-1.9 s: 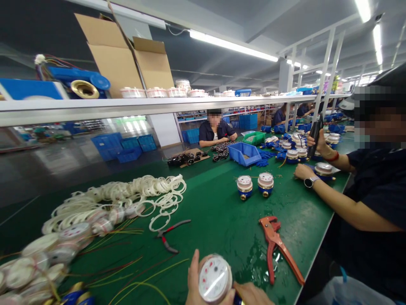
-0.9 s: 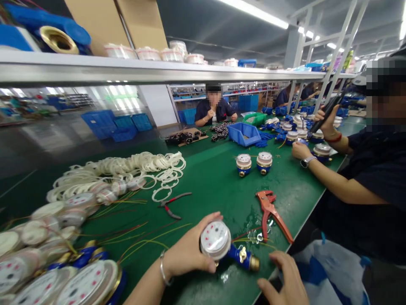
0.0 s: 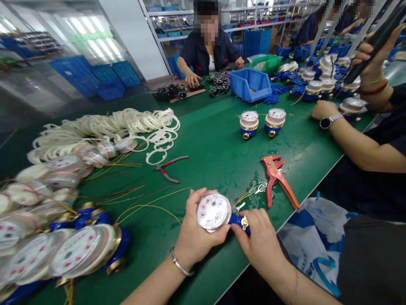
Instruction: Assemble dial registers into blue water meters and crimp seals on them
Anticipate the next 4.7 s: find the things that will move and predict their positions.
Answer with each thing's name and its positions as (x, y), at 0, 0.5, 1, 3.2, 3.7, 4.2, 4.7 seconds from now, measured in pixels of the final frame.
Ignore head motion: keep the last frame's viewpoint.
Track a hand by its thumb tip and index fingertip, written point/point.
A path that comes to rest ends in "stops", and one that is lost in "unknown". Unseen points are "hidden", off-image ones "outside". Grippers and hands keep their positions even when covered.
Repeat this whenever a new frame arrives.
blue water meter with white dial: (214, 213) (214, 213) (211, 206) (232, 121) stops
blue water meter with white dial: (86, 251) (86, 251) (86, 251) (51, 289) (139, 258) (209, 234) (214, 218)
left hand: (226, 224)/(207, 190) (222, 230)/(209, 189) (217, 214)/(198, 194) (87, 267)/(57, 251) unknown
right hand: (235, 226)/(239, 218) (235, 228)/(237, 218) (244, 187)/(244, 173) unknown

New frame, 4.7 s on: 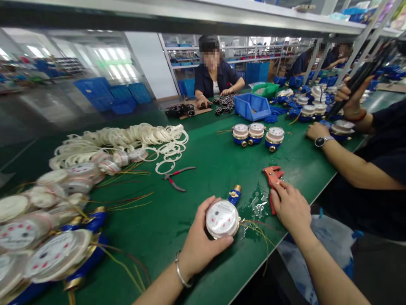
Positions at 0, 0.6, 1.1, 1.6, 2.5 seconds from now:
blue water meter with white dial: (223, 220) (231, 213) (231, 216) (225, 214) (212, 212)
orange wire stripper pliers: (275, 181) (275, 181) (275, 181) (274, 182) (271, 170)
left hand: (232, 239)/(214, 199) (229, 236)/(211, 195) (238, 228)/(214, 206) (234, 230)/(217, 201) (220, 222)/(209, 198)
right hand: (274, 192)/(275, 184) (276, 192)/(277, 183) (275, 192)/(276, 184) (287, 195)/(285, 182) (264, 173)/(261, 173)

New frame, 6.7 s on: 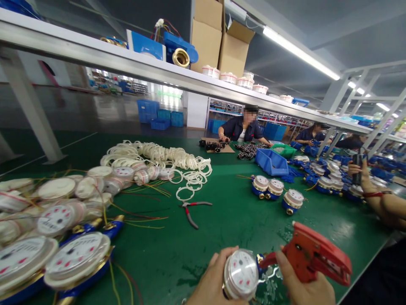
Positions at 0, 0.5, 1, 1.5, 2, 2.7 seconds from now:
blue water meter with white dial: (242, 274) (242, 274) (252, 267) (250, 261) (246, 268) (245, 268)
orange wire stripper pliers: (304, 257) (275, 220) (314, 266) (308, 260) stops
left hand: outside/(239, 251) outside/(240, 251) (262, 304)/(251, 239) (258, 290)/(249, 234) (253, 302)/(252, 241) outside/(252, 249)
right hand: (275, 250)/(277, 251) (263, 225)/(268, 236) (311, 266)/(312, 267) (294, 273)/(294, 254) (262, 293)/(267, 255) (263, 284)/(269, 270)

